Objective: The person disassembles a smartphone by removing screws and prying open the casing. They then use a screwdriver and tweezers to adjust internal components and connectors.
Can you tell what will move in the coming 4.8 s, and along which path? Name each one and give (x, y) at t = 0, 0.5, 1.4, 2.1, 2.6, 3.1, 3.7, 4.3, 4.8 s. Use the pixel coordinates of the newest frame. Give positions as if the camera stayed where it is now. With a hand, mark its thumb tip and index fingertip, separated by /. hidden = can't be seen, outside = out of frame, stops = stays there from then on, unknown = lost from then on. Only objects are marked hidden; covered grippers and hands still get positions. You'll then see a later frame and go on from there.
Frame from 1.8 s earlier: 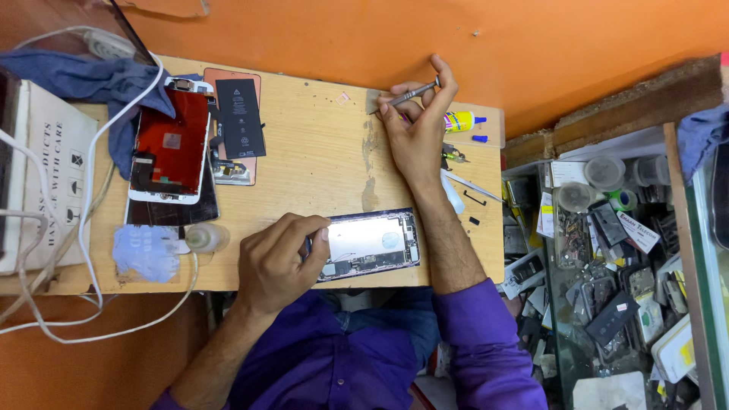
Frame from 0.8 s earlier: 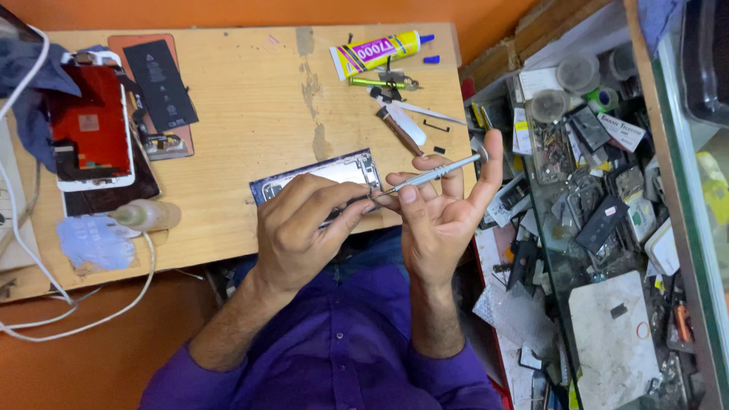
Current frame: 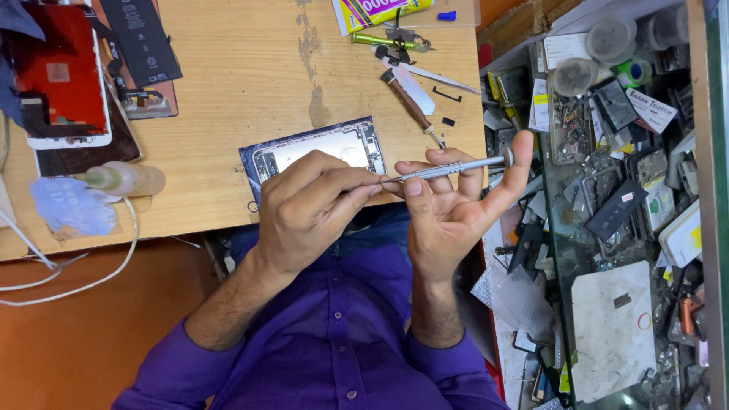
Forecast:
silver precision screwdriver: (451, 170) (455, 154) (402, 115) (388, 113) (378, 109) (374, 111) (389, 111) outside outside
opened rose-gold phone housing: (316, 158) (316, 158) (313, 165) (311, 164) (310, 165) stops
left hand: (377, 188)/(369, 173) (344, 190)/(331, 145) (315, 202)/(294, 153) (316, 200)/(294, 153) (315, 200)/(294, 154) (312, 200)/(291, 151) (315, 207)/(292, 154) (315, 211)/(287, 149) (314, 221)/(284, 137)
right hand: (411, 180)/(525, 148) (421, 161)/(525, 146) (379, 130)/(446, 96) (374, 127)/(418, 87) (367, 121)/(388, 87) (370, 121)/(383, 87) (373, 122)/(414, 76) outside outside

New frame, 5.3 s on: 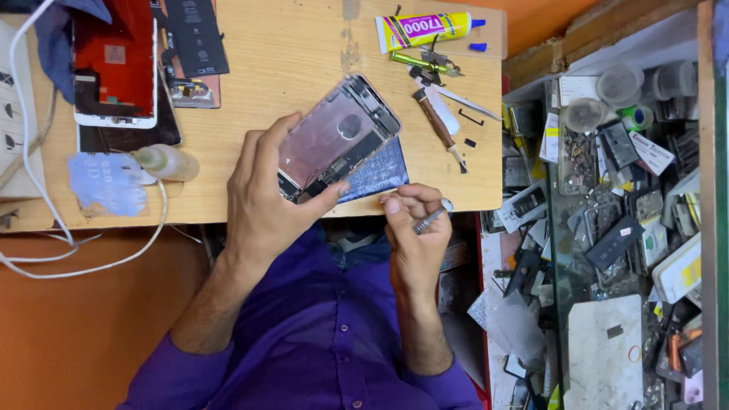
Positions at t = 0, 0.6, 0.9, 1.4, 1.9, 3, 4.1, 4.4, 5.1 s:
silver precision screwdriver: (429, 219) (432, 202) (442, 201) (440, 203) (443, 203) (416, 205) (431, 131) (364, 129) (441, 98)
opened rose-gold phone housing: (334, 142) (363, 138) (365, 142) (364, 146) (369, 149) (333, 177) (372, 160) (345, 162) (346, 168)
left hand: (340, 185)/(294, 115) (363, 189)/(324, 129) (365, 190)/(326, 132) (363, 194)/(319, 136) (372, 201)/(322, 145) (359, 186)/(328, 152) (314, 191)/(281, 140) (315, 199)/(284, 131) (314, 206)/(292, 132)
right hand: (395, 202)/(406, 192) (399, 171)/(412, 167) (409, 167)/(423, 164) (406, 167)/(422, 164) (413, 165)/(424, 166) (376, 181)/(385, 173) (395, 143)/(388, 127) (347, 137)/(346, 121) (440, 96)/(441, 84)

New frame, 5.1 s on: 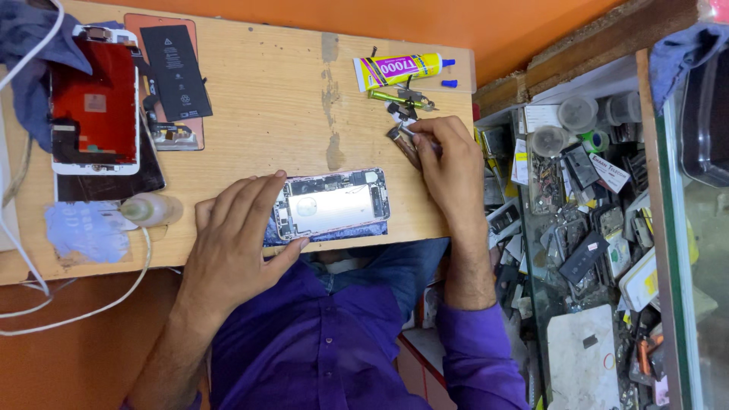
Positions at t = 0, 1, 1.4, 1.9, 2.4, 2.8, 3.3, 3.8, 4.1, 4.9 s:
brown-handled screwdriver: (406, 148) (358, 152) (367, 158) stops
green precision screwdriver: (398, 100) (398, 100) (398, 100) (398, 100) (398, 100) (427, 92) (480, 129) (338, 8) outside (322, 30)
left hand: (302, 245)/(279, 176) (306, 247)/(280, 179) (306, 243)/(279, 176) (311, 250)/(280, 174) (314, 246)/(283, 173) (318, 235)/(282, 170) (433, 158)/(417, 150) (271, 211)/(262, 209) stops
right hand: (417, 137)/(418, 126) (353, 161)/(359, 146) (423, 147)/(429, 138) (423, 136)/(428, 126) (383, 98)/(392, 89) (408, 85)/(414, 78) (495, 128)/(500, 107) (324, 27)/outside (289, 19)/outside (319, 60)/outside

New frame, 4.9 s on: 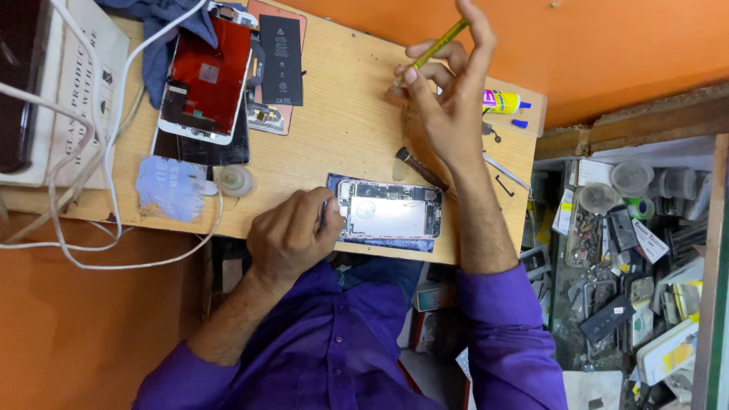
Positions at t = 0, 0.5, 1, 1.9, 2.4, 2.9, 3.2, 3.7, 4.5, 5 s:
green precision screwdriver: (434, 49) (421, 92) (446, 85) (436, 80) (428, 176) (443, 216) (447, 225) (449, 228) (393, 186) (380, 185)
left hand: (333, 198)/(326, 192) (333, 200)/(327, 194) (330, 201)/(326, 195) (332, 205)/(326, 200) (355, 220)/(347, 203) (382, 244)/(371, 232) (384, 247)/(372, 236) (372, 253)/(355, 217) (340, 202)/(326, 188) (337, 201)/(324, 191)
right hand: (409, 73)/(448, 22) (382, 132)/(387, 84) (416, 107)/(415, 75) (410, 97)/(415, 69) (400, 201)/(482, 147) (406, 235)/(492, 196) (410, 239)/(500, 208) (412, 237)/(506, 216) (369, 200)/(431, 169) (362, 201)/(417, 167)

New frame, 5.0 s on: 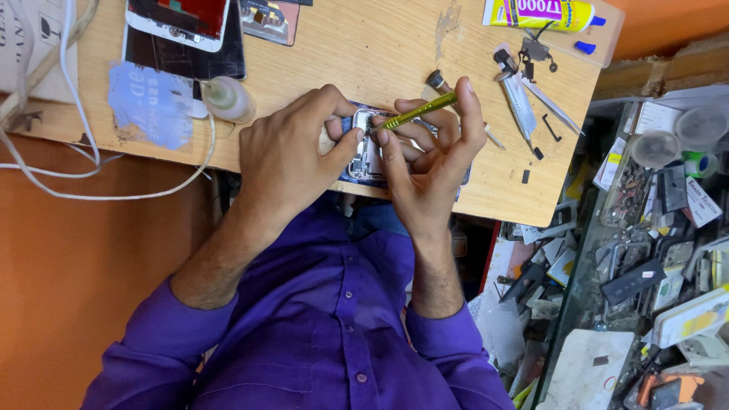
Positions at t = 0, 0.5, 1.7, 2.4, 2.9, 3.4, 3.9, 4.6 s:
green precision screwdriver: (419, 110) (377, 133) (384, 129) (408, 111) (397, 123) (430, 102) stops
left hand: (356, 132)/(343, 117) (359, 131)/(341, 120) (355, 135)/(345, 120) (359, 134)/(344, 121) (353, 136)/(344, 122) (356, 135)/(345, 117) (362, 140)/(360, 114) (360, 140)/(358, 114)
right hand: (388, 135)/(464, 95) (380, 143)/(397, 116) (384, 138)/(405, 104) (392, 128)/(439, 82) (390, 140)/(425, 100) (416, 120)/(480, 72) (410, 114)/(480, 70) (404, 117)/(467, 71)

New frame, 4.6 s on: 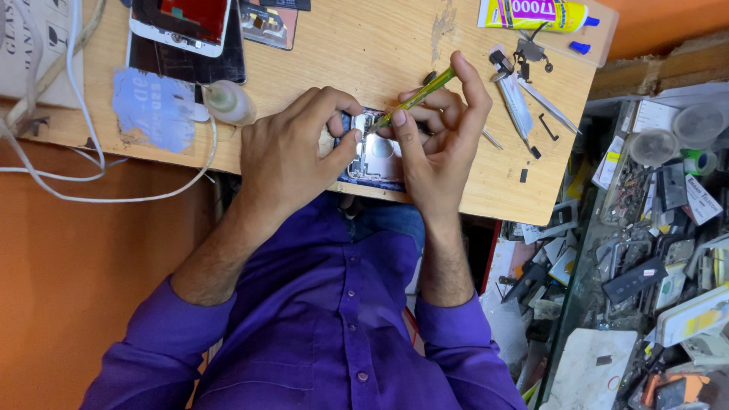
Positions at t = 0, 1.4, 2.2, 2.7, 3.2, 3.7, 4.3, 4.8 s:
green precision screwdriver: (417, 97) (407, 115) (398, 119) (382, 126) (387, 120) (389, 132) (382, 127) (384, 133)
right hand: (397, 114)/(457, 68) (390, 129)/(442, 91) (379, 132)/(424, 97) (380, 139)/(400, 109) (375, 133)/(405, 101) (377, 136)/(405, 111) (371, 132)/(393, 101) (373, 133)/(391, 112)

